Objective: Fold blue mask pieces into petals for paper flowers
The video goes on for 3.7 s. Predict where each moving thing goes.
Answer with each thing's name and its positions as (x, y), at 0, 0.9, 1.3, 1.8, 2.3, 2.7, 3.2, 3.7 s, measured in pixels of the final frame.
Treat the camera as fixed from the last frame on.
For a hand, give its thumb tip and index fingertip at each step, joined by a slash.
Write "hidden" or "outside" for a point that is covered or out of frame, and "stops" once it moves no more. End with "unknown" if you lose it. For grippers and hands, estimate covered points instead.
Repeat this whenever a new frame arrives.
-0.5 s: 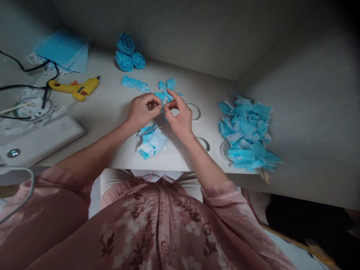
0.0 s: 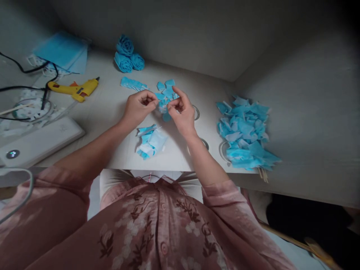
left hand: (156, 103)/(157, 104) (159, 106)/(160, 107) (158, 108)/(160, 109) (158, 103)/(158, 105) (159, 106)/(159, 107) (160, 106)/(159, 107) (162, 104)/(158, 106) (155, 91)/(150, 101)
right hand: (164, 104)/(168, 87) (162, 105)/(164, 90) (162, 106)/(163, 91) (167, 102)/(168, 87) (160, 106)/(165, 86) (160, 105)/(163, 90) (169, 102)/(171, 88) (172, 100)/(172, 89)

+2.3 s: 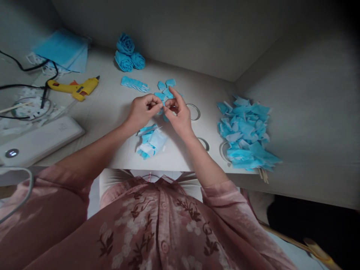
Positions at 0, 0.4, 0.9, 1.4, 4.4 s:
left hand: (160, 105)/(159, 107) (160, 106)/(160, 107) (163, 103)/(158, 105) (156, 90)/(151, 100) (63, 92)/(51, 71)
right hand: (160, 105)/(166, 86) (161, 104)/(164, 89) (170, 101)/(172, 88) (173, 100)/(173, 89) (169, 100)/(169, 90)

